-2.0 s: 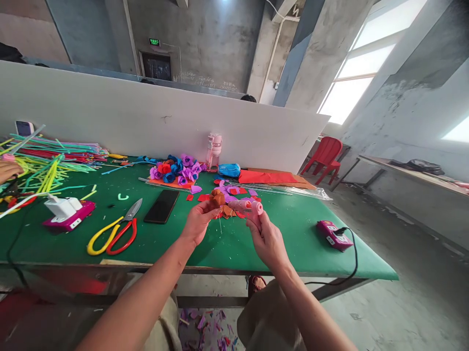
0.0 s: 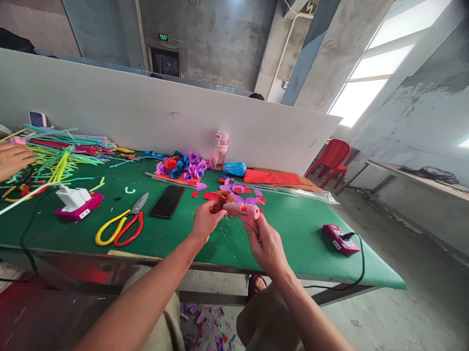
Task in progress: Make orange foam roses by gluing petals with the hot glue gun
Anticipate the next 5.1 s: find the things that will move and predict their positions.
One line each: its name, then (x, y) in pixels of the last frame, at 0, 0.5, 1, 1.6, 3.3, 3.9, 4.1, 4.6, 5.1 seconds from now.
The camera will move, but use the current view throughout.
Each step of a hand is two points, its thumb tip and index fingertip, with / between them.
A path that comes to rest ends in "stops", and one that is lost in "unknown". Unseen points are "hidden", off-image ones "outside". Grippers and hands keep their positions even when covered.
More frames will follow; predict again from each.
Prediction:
pink hot glue gun: (244, 211) (243, 209) (247, 209) (244, 212) (261, 208) (296, 219) stops
right hand: (249, 225)/(245, 214) (248, 224)/(245, 214) (249, 224)/(248, 216) (249, 225)/(245, 219) (261, 218)/(256, 221) (295, 220)/(299, 228) (292, 218)/(304, 229) (234, 205)/(229, 199) (231, 209)/(229, 200)

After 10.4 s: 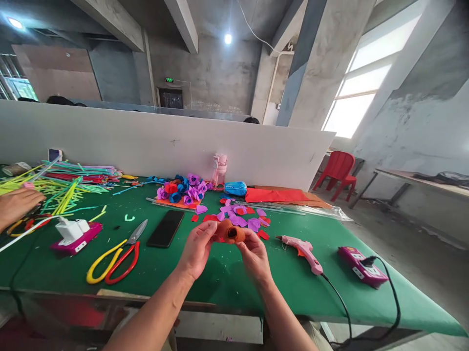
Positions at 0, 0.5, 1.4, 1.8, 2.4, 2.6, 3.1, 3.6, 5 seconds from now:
orange foam rose on a stem: (229, 232) (228, 240) (239, 228) (231, 228) (229, 230) (231, 232) (238, 225) (232, 234) hidden
left hand: (217, 223)/(224, 227) (220, 227)/(223, 235) (220, 225)/(223, 225) (224, 236)/(227, 228) (225, 234)/(229, 231) (223, 233)/(226, 232) (216, 227)/(218, 229) (236, 242)/(238, 245) unknown
right hand: (237, 241)/(235, 233) (236, 247)/(234, 240) (244, 235)/(244, 228) (236, 236)/(236, 234) (233, 238)/(232, 238) (232, 239)/(231, 238) (241, 235)/(240, 237) (237, 239)/(235, 229) (342, 233)/(335, 236)

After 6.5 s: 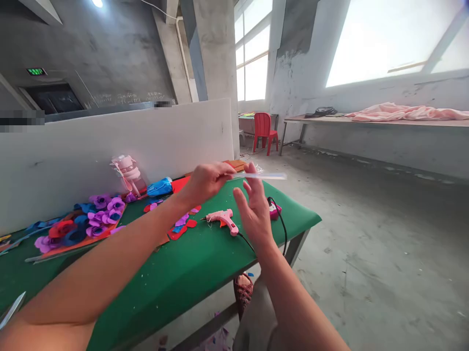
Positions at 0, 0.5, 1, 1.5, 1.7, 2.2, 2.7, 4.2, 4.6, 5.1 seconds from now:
pink hot glue gun: (223, 218) (223, 218) (219, 221) (160, 235) (146, 249) (148, 262) (145, 262) (161, 266) (154, 270) (162, 273)
long translucent glue stick: (253, 175) (241, 196) (234, 228) (180, 278) (184, 287) (217, 315) (216, 311) (202, 290) (198, 301) (211, 303)
left hand: (229, 172)/(233, 173) (226, 238)/(230, 240) (219, 242)/(220, 242) (166, 241)/(173, 233) (141, 258)/(156, 249) (142, 273)/(160, 263) (139, 275)/(157, 275) (165, 283)/(177, 282) (160, 288)/(170, 284) (167, 292)/(177, 286)
right hand: (241, 187)/(243, 169) (245, 202)/(247, 208) (230, 230)/(234, 235) (182, 256)/(182, 246) (188, 258)/(182, 252) (174, 271)/(178, 274) (178, 269)/(182, 273) (202, 263)/(200, 244) (205, 273)/(198, 267) (193, 269)/(192, 272)

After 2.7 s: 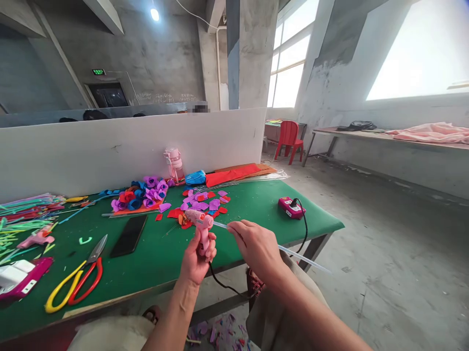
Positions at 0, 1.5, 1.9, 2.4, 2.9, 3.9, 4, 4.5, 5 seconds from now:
pink hot glue gun: (202, 223) (215, 227) (210, 229) (216, 231) (216, 231) (218, 215) (225, 210) (251, 198) (250, 206)
long translucent glue stick: (273, 245) (260, 238) (262, 240) (269, 245) (266, 243) (268, 223) (278, 213) (302, 212) (302, 215)
left hand: (200, 229)/(210, 233) (220, 237)/(225, 240) (217, 239)/(221, 240) (222, 243)/(225, 243) (222, 242)/(226, 245) (224, 221)/(227, 219) (231, 215)/(232, 213) (247, 215)/(247, 215) (192, 218)/(196, 215)
right hand: (231, 229)/(230, 234) (246, 230)/(243, 218) (252, 233)/(245, 231) (240, 232)/(238, 235) (239, 231)/(232, 233) (248, 228)/(247, 228) (242, 228)/(242, 227) (253, 210)/(252, 216) (253, 216)/(257, 222)

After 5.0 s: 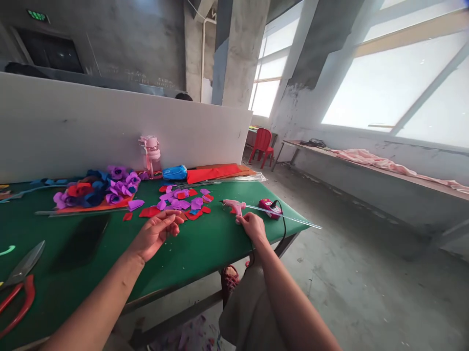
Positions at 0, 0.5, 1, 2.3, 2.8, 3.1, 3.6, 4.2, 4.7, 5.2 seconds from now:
orange foam rose on a stem: (165, 222) (165, 222) (166, 222) (172, 217) (172, 217) (171, 218) (155, 194) (176, 204) (175, 204) (176, 209)
long translucent glue stick: (283, 216) (284, 235) stops
left hand: (178, 219)/(182, 216) (130, 211)/(125, 225) unknown
right hand: (239, 216)/(242, 222) (187, 206)/(190, 220) (178, 218)/(176, 222) (183, 201)/(169, 212) (185, 201)/(171, 211) (179, 206)/(174, 214) (187, 201)/(185, 210) (181, 207)/(180, 210) (190, 202)/(189, 206) (186, 208)/(182, 207)

